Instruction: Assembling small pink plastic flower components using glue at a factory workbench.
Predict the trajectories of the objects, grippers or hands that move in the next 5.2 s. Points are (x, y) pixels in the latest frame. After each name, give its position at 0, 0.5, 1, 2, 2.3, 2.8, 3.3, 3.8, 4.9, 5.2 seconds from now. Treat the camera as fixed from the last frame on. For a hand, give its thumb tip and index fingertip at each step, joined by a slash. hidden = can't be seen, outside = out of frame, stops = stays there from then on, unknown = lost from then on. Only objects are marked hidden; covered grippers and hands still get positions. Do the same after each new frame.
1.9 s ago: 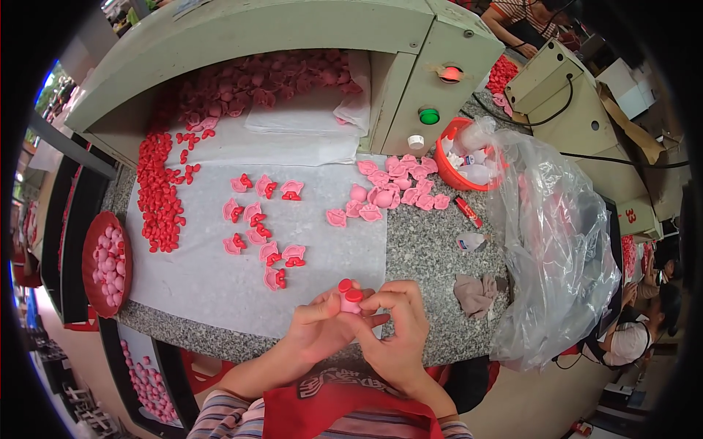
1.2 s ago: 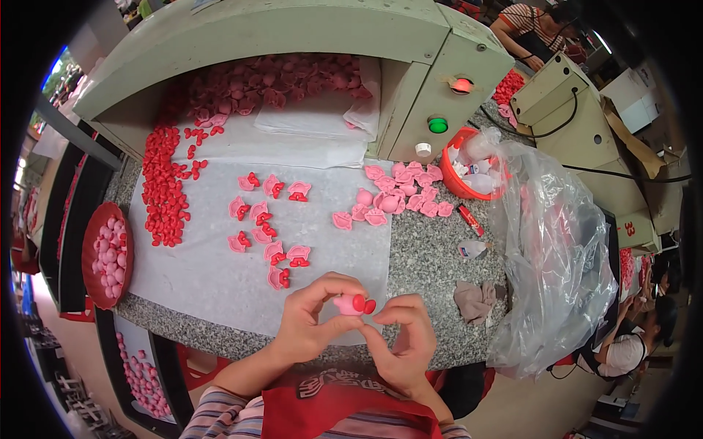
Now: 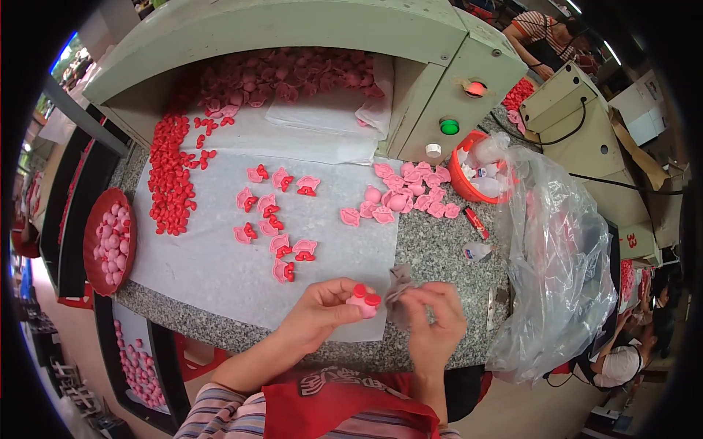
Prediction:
grey-brown cloth rag: (400, 292) (467, 276) stops
small glue bottle: (476, 252) (476, 252) (476, 252) (476, 252) (476, 252) (478, 257) (412, 353) stops
pink half shell with red feet: (246, 200) (246, 200) (246, 200) (248, 201) (248, 200) (390, 294) (371, 292) stops
left hand: (356, 309)/(369, 293) (360, 317)/(360, 293) (344, 308)/(347, 293) (239, 201)/(230, 192) (238, 195)/(244, 190) (375, 280)/(399, 273) (346, 277)/(371, 269) (344, 278)/(372, 270) stops
right hand: (397, 309)/(402, 298) (358, 329)/(369, 292) (344, 313)/(355, 289) (346, 316)/(345, 294) (445, 301)/(456, 287) (474, 259)/(487, 258) (399, 358)/(416, 334) (391, 352)/(404, 336) stops

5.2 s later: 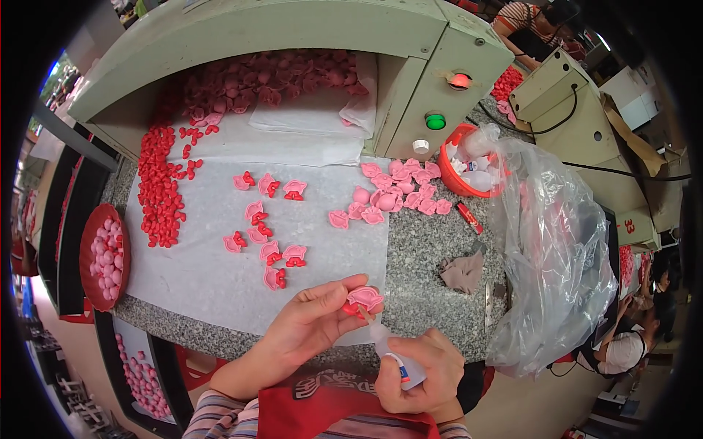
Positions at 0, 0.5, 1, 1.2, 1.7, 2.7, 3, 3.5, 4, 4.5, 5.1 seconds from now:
small glue bottle: (399, 358) (405, 356) (412, 353) (415, 353) (417, 350) (414, 351) (414, 351) (409, 350) (401, 355) (401, 362) (395, 365)
pink half shell with red feet: (362, 300) (361, 302) (358, 304) (356, 302) (351, 299) stops
left hand: (338, 286)/(365, 278) (337, 290)/(361, 276) (333, 291)/(358, 280) (330, 292)/(357, 279) (326, 289)/(346, 273) (323, 287)/(344, 272) (323, 284)/(345, 269) (323, 289)/(342, 268) (319, 284)/(343, 270) stops
right hand: (386, 354)/(398, 338) (391, 351)/(404, 335) (398, 349)/(413, 333) (405, 349)/(416, 334) (407, 347)/(418, 331) (405, 350)/(417, 333) (405, 350)/(417, 335) (400, 348)/(412, 332) (390, 355)/(402, 339) (389, 362)/(401, 344) (382, 364)/(393, 345)

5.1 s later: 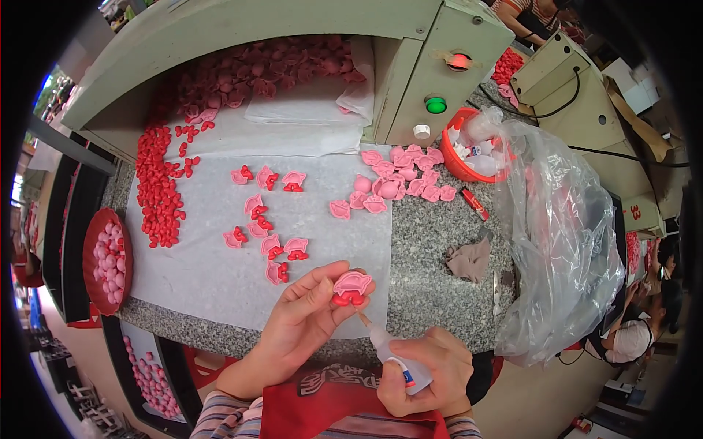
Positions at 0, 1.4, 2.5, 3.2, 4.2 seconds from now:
small glue bottle: (401, 361) (403, 353) (465, 237) (471, 238) (471, 238)
pink half shell with red feet: (351, 288) (357, 291) (345, 282) (327, 273) (348, 282)
plain pink half shell: (375, 204) (375, 204) (375, 204) (393, 261) (408, 260)
left hand: (324, 279)/(349, 265) (332, 279)/(355, 268) (320, 273)/(340, 261) (301, 264)/(323, 254) (321, 274)/(345, 263)
right hand: (388, 359)/(398, 340) (391, 350)/(403, 328) (457, 247)/(468, 235) (400, 258)/(401, 248) (412, 274)/(415, 257)

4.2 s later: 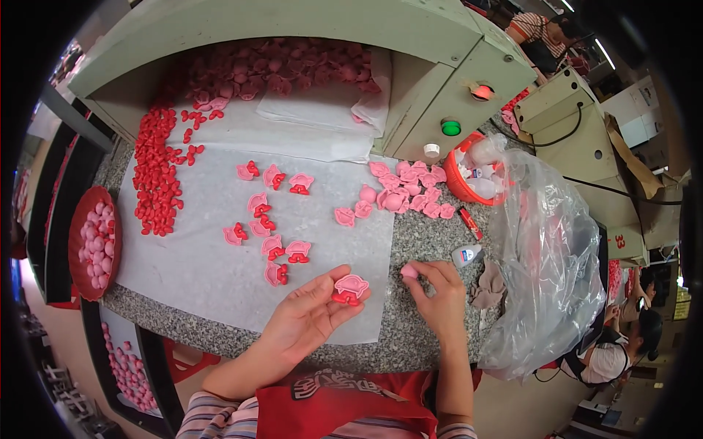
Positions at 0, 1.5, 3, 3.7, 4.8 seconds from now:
pink half shell with red feet: (350, 289) (371, 313) (361, 328) (358, 326) (365, 340)
plain pink half shell: (410, 271) (373, 312) (370, 327) (373, 326) (367, 339)
left hand: (325, 279)/(348, 270) (358, 322)/(373, 294) (351, 339)/(363, 311) (340, 327)/(355, 306) (352, 356)/(381, 329)
right hand: (408, 285)/(413, 268) (366, 326)/(387, 315) (355, 338)/(372, 336) (365, 340)/(377, 322) (380, 315)/(355, 308)

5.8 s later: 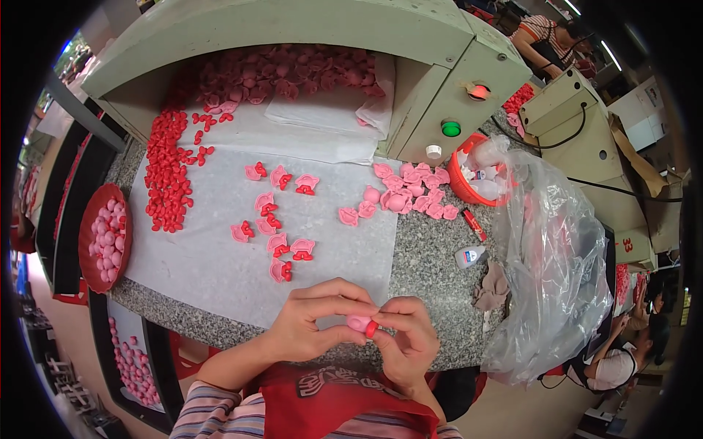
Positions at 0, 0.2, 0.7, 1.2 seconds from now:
left hand: (363, 343)/(372, 311) (365, 344)/(371, 316) (349, 312)/(373, 296) (353, 340)/(367, 304)
right hand: (368, 331)/(374, 318) (368, 331)/(375, 321) (360, 325)/(388, 300) (361, 327)/(385, 307)

